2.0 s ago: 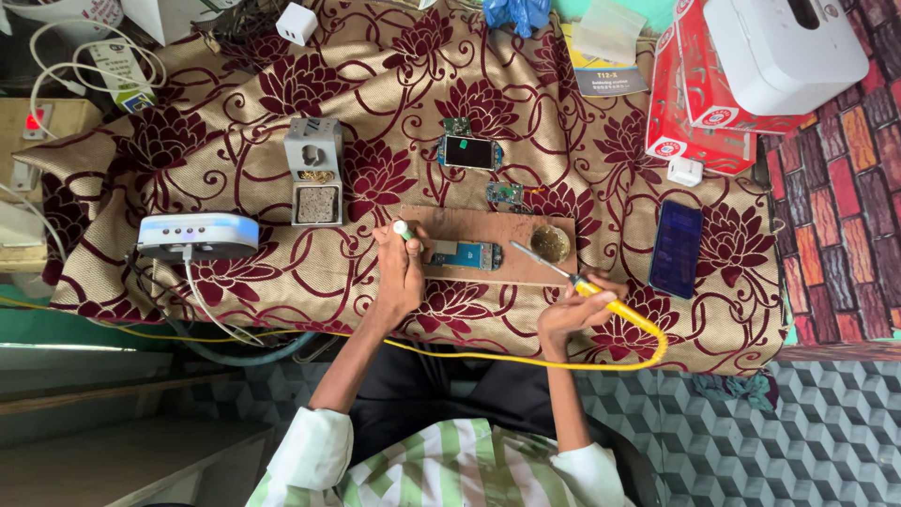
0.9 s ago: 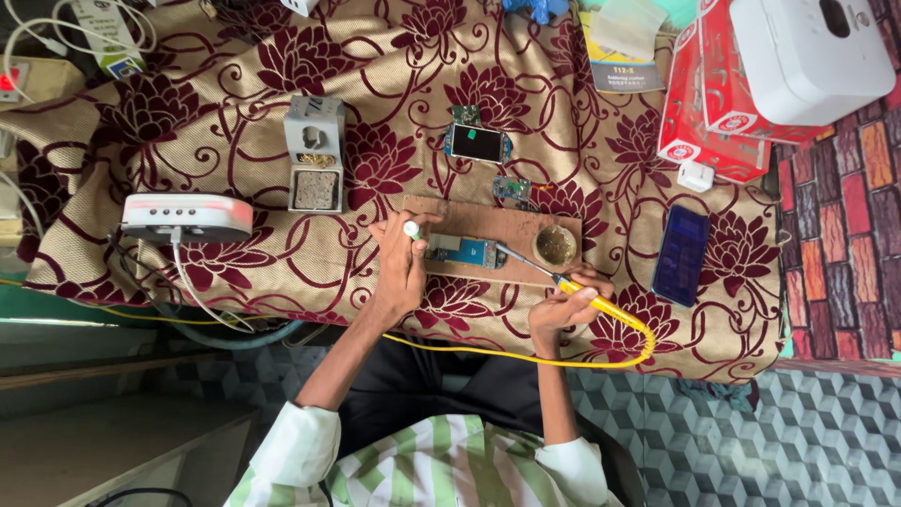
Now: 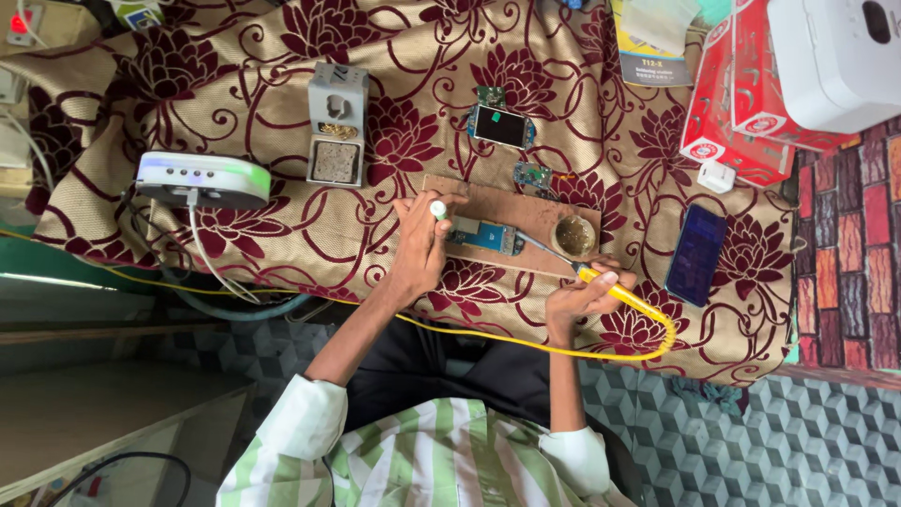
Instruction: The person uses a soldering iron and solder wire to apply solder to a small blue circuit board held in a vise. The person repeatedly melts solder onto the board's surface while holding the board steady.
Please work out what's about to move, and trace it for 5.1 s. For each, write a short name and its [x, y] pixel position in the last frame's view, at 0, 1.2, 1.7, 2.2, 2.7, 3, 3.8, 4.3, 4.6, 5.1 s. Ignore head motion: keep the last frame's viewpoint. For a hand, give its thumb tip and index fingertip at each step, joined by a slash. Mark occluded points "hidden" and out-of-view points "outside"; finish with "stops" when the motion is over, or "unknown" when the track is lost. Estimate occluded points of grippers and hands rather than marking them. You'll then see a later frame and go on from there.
yellow soldering iron: [588, 275] [607, 261] stops
right hand: [615, 273]/[601, 274] [639, 256]/[621, 260] [628, 255]/[614, 258] [629, 261]/[613, 262] [633, 261]/[615, 262] stops

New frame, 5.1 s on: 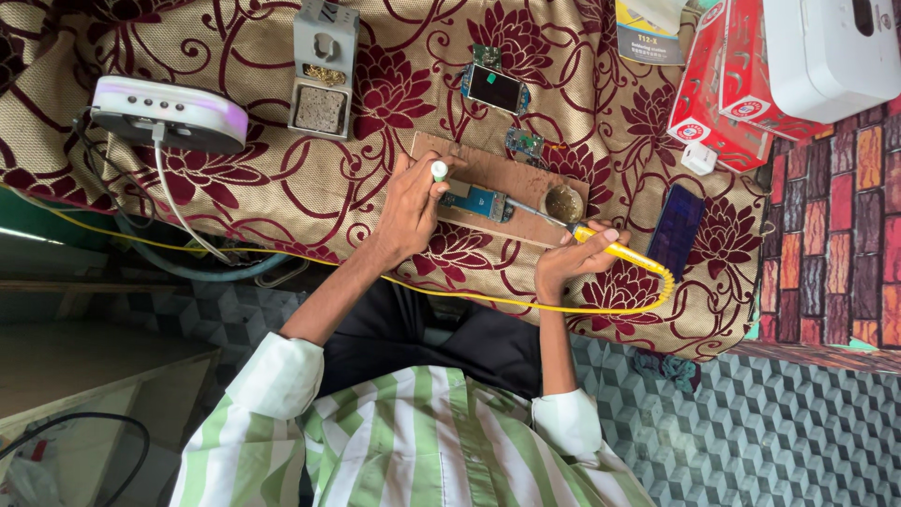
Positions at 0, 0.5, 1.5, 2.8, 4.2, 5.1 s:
yellow soldering iron: [583, 234] [585, 234] [583, 236] [583, 239] [569, 203] [562, 197]
right hand: [619, 233]/[598, 228] [621, 236]/[599, 229] [619, 240]/[596, 234] [615, 242]/[596, 235] [585, 182]/[580, 203] [574, 178]/[573, 194]

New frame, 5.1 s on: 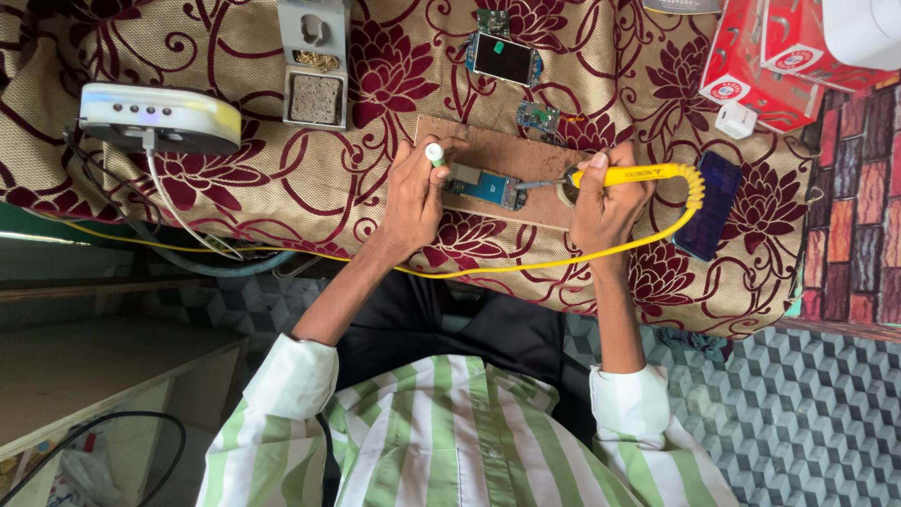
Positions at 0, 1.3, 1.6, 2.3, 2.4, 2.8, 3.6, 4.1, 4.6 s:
yellow soldering iron: [583, 177] [586, 170] [596, 174] [590, 169] [587, 175] [602, 166] [578, 149] [589, 156] [583, 155]
green screwdriver with white cap: [435, 155] [481, 201] [447, 203] [419, 146] [450, 152] [456, 152] [435, 179] [429, 185] [436, 168]
left hand: [442, 163]/[462, 144] [458, 202]/[492, 186] [428, 201]/[455, 189] [427, 161]/[443, 151] [436, 172]/[456, 159] [445, 168]/[457, 164] [443, 175]/[447, 178] [432, 186]/[447, 177] [445, 171]/[454, 176]
right hand: [597, 156]/[596, 174] [561, 168]/[572, 174] [569, 169]/[581, 176] [568, 169]/[583, 170] [565, 171]/[581, 172] [577, 164]/[586, 167] [572, 185]/[560, 144] [570, 168]/[577, 158] [561, 152]/[577, 160]

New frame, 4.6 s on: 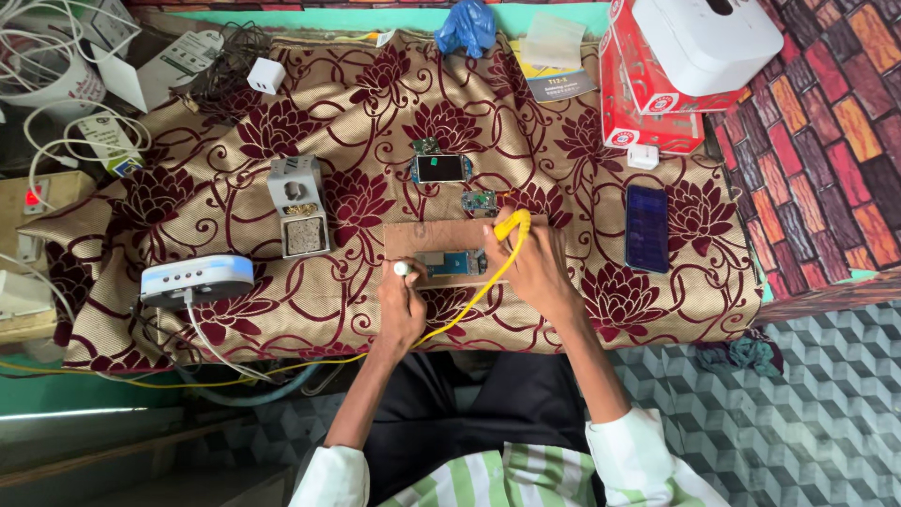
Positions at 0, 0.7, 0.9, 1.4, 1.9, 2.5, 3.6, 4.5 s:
yellow soldering iron: [503, 230] [513, 232] [520, 234] [519, 244] [529, 248] [615, 277] [610, 291] [540, 280]
green screwdriver with white cap: [404, 270] [399, 269] [386, 263] [389, 258] [405, 261] [400, 266] stops
left hand: [412, 270]/[420, 272] [410, 273]/[413, 266] [396, 265]/[404, 254] [400, 262]/[407, 257] stops
right hand: [485, 232]/[500, 234] [501, 245]/[493, 231] [503, 237]/[515, 240] [501, 244]/[513, 247] [510, 248]/[519, 249] [616, 280]/[623, 276] [627, 299]/[614, 298] [546, 272]/[546, 278]

